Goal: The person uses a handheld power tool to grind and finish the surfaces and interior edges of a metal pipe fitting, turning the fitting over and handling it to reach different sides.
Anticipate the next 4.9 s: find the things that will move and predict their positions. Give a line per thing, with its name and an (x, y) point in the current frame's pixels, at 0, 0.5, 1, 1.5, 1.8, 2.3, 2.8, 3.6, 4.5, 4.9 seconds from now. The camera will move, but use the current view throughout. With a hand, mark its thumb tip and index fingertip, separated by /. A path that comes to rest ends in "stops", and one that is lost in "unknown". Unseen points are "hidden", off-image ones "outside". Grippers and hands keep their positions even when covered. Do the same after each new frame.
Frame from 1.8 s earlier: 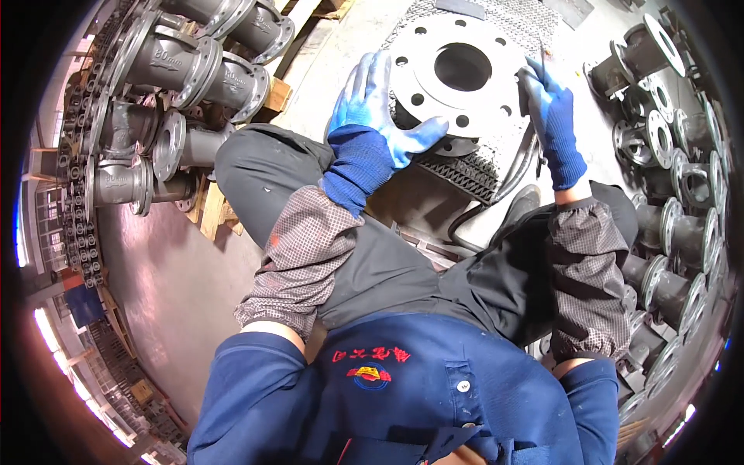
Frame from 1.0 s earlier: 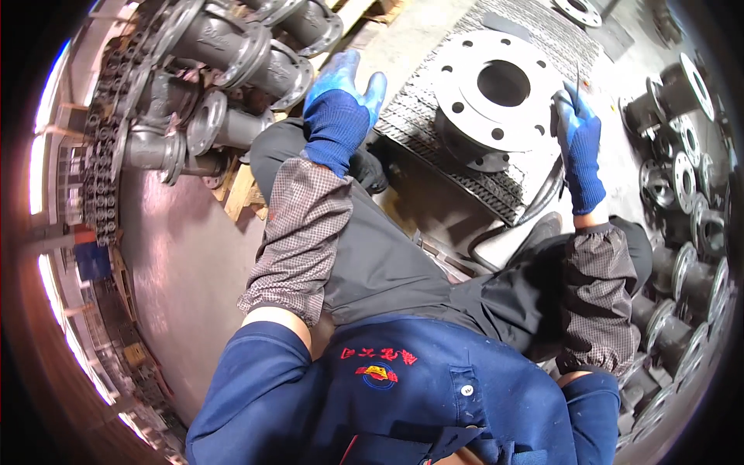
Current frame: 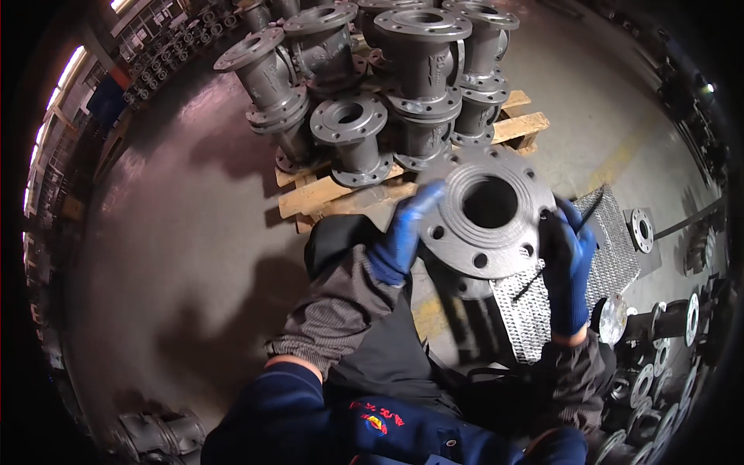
gray flanged metal pipe fitting: (482, 221) (348, 99) (327, 78) (367, 107) (359, 89) stops
gray flanged metal pipe fitting: (678, 319) (678, 319) (678, 319) (678, 319) (678, 319) (678, 319) (676, 310) (628, 363) (583, 347) (564, 321)
thin flat metal file: (570, 238) (493, 136) (578, 332) (522, 415) (569, 433) (638, 401) (639, 411) (638, 381) (631, 356) (610, 353)
left hand: (431, 188)/(449, 182) (300, 68)/(320, 64) (290, 35)/(310, 37) (498, 191)/(497, 185) (589, 294)/(594, 293) (596, 378)/(595, 365) (674, 333)/(687, 316) (640, 356)/(650, 363) (590, 336)/(619, 327) (565, 321)/(581, 333)
right hand: (560, 216)/(547, 196) (472, 135)/(459, 132) (571, 317)/(557, 309) (518, 412)/(514, 395) (567, 429)/(576, 408) (643, 404)/(639, 378) (645, 406)/(647, 388) (651, 368)/(647, 367) (630, 344)/(619, 343) (611, 337)/(592, 348)

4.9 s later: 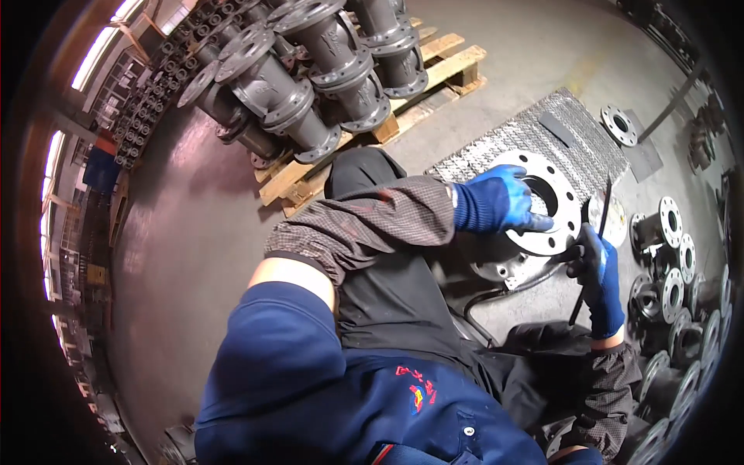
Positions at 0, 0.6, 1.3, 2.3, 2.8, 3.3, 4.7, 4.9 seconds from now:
gray flanged metal pipe fitting: (525, 219) (477, 201) (506, 212) (534, 229) (510, 196) (511, 196) (487, 188) (487, 197)
thin flat metal file: (596, 244) (620, 227) (593, 206) (630, 232) (577, 199) (582, 243) (562, 204) (558, 217)
left hand: (524, 218)/(548, 226) (451, 155)/(470, 133) (492, 160)/(498, 164) (504, 177)/(522, 165) (510, 181)/(507, 144) (489, 200)/(486, 138) (443, 139)/(460, 145) (450, 156)/(459, 138)
right hand: (589, 224)/(573, 242) (610, 221)/(583, 228) (583, 207)/(572, 204) (592, 238)/(594, 222) (554, 201)/(555, 192) (570, 233)/(562, 234) (543, 202)/(546, 195) (533, 220)/(542, 203)

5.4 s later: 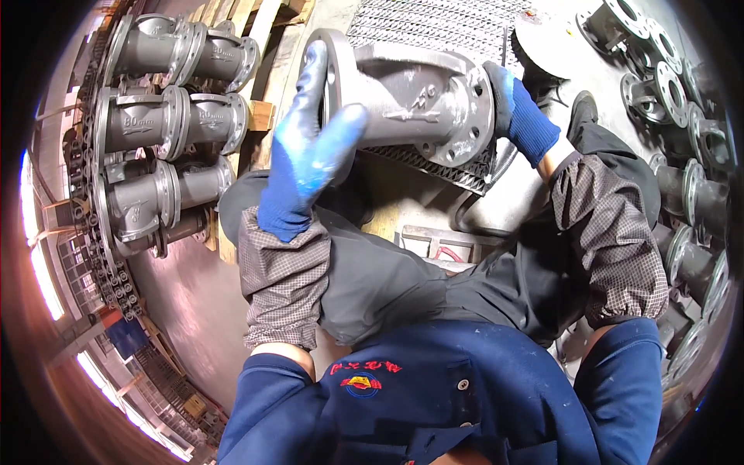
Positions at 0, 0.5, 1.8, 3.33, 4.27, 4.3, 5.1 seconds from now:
gray flanged metal pipe fitting: (401, 102) (400, 83) (381, 100) (379, 99) (376, 112) stops
thin flat metal file: (505, 58) hidden (495, 99) (555, 127) (319, 157) (325, 152) (453, 67)
pencil grinder with black hose: hidden hidden hidden (529, 124) (336, 162) (331, 162) (472, 144)
left hand: (346, 104)/(318, 55) (367, 72)/(353, 27) (320, 79)/(307, 41) (328, 92)/(300, 44) (286, 109)/(302, 60) (288, 109)/(300, 60) (317, 114)/(291, 75)
right hand: (459, 95)/(463, 68) (485, 91)/(476, 102) (473, 92)/(475, 117) (529, 126)/(525, 122) (332, 177)/(338, 167) (327, 176)/(334, 172) (450, 137)/(446, 114)

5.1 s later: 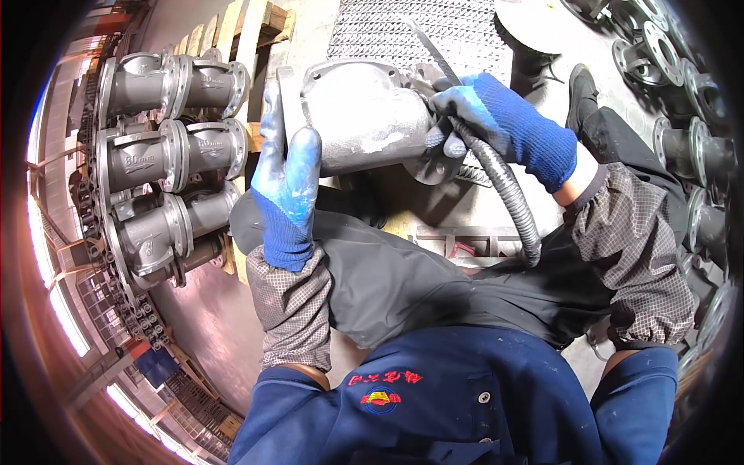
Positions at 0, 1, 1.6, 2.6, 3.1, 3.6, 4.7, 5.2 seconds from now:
gray flanged metal pipe fitting: (363, 119) (377, 118) (382, 111) (373, 117) (370, 101) (362, 116) (360, 103) (353, 104)
thin flat metal file: (439, 60) (567, 89) (516, 99) (485, 101) (498, 98) (489, 94) (499, 86) (497, 81)
pencil grinder with black hose: (471, 137) (538, 119) (499, 153) (460, 132) (479, 141) (472, 139) (470, 116) (467, 113)
left hand: (308, 131)/(277, 96) (305, 131)/(297, 102) (346, 121)/(289, 85) (380, 142)/(311, 101) (307, 95)/(312, 52) (318, 144)/(261, 97) (305, 111)/(270, 74) (288, 109)/(271, 81)
right hand: (448, 133)/(441, 110) (539, 105)/(521, 106) (489, 129)/(480, 133) (457, 121)/(449, 121) (472, 112)/(465, 111) (459, 111)/(452, 112) (467, 101)/(452, 103) (464, 99)/(449, 100)

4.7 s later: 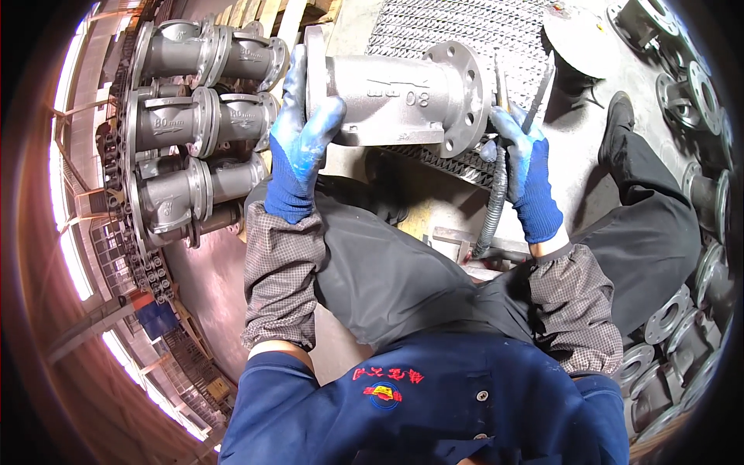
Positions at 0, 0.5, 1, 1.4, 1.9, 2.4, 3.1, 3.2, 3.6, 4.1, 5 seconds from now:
gray flanged metal pipe fitting: (393, 99) (386, 99) (407, 97) (427, 102) (400, 119) (407, 138) (425, 97) (417, 102) (464, 90) (415, 95) (407, 86)
thin flat metal file: (536, 102) (535, 97) (601, 32) (550, 34) (508, 15) (527, 55) (551, 24) (505, 37) (581, 56) (546, 41) (540, 142)
pencil grinder with black hose: (502, 128) (499, 125) (570, 70) (534, 64) (490, 69) (506, 97) (535, 65) (502, 86) (563, 80) (538, 82) (534, 162)
left hand: (336, 100)/(306, 58) (320, 96)/(306, 65) (418, 97)/(386, 28) (438, 176)/(474, 124) (320, 90)/(351, 80) (352, 121)/(339, 101) (424, 20)/(414, 31) (449, 19)/(443, 25) (379, 67)/(391, 54) (337, 47)/(359, 46) (335, 43)/(358, 47)
right hand: (501, 113)/(486, 111) (498, 110)/(484, 108) (569, 52)/(548, 42) (521, 65)/(510, 58) (478, 75)/(455, 44) (495, 87)/(487, 97) (514, 51)/(501, 47) (486, 72)/(480, 72) (555, 75)/(542, 79) (525, 60)/(517, 59) (533, 171)/(518, 155)

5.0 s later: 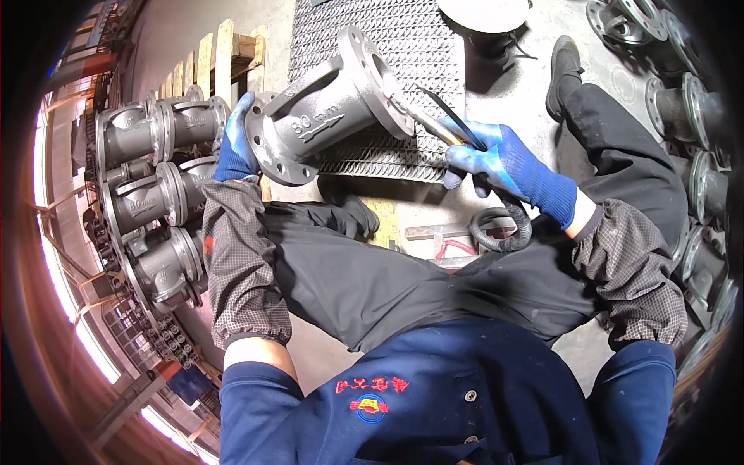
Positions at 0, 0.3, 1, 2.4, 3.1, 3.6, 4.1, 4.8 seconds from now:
gray flanged metal pipe fitting: (328, 110) (326, 110) (327, 109) (325, 135) (330, 117) (319, 118) (321, 125) (316, 135)
thin flat metal file: (456, 120) (447, 96) (455, 119) (435, 65) (452, 80) (431, 85) (425, 68) (428, 43)
pencil grinder with black hose: (456, 142) (451, 123) (454, 143) (450, 154) (454, 158) (435, 142) (437, 139) (425, 98)
left hand: (251, 95)/(274, 91) (252, 92)/(273, 88) (252, 87)/(269, 83) (270, 147)/(247, 135) (280, 126)/(243, 85) (239, 125)/(227, 97) (250, 144)/(239, 113) (231, 143)/(228, 114)
right hand: (454, 152)/(440, 140) (447, 132)/(430, 113) (464, 161)/(462, 165) (422, 109)/(414, 103) (430, 122)/(431, 116) (416, 99)/(414, 106) (419, 121)/(417, 108) (420, 98)/(402, 82)

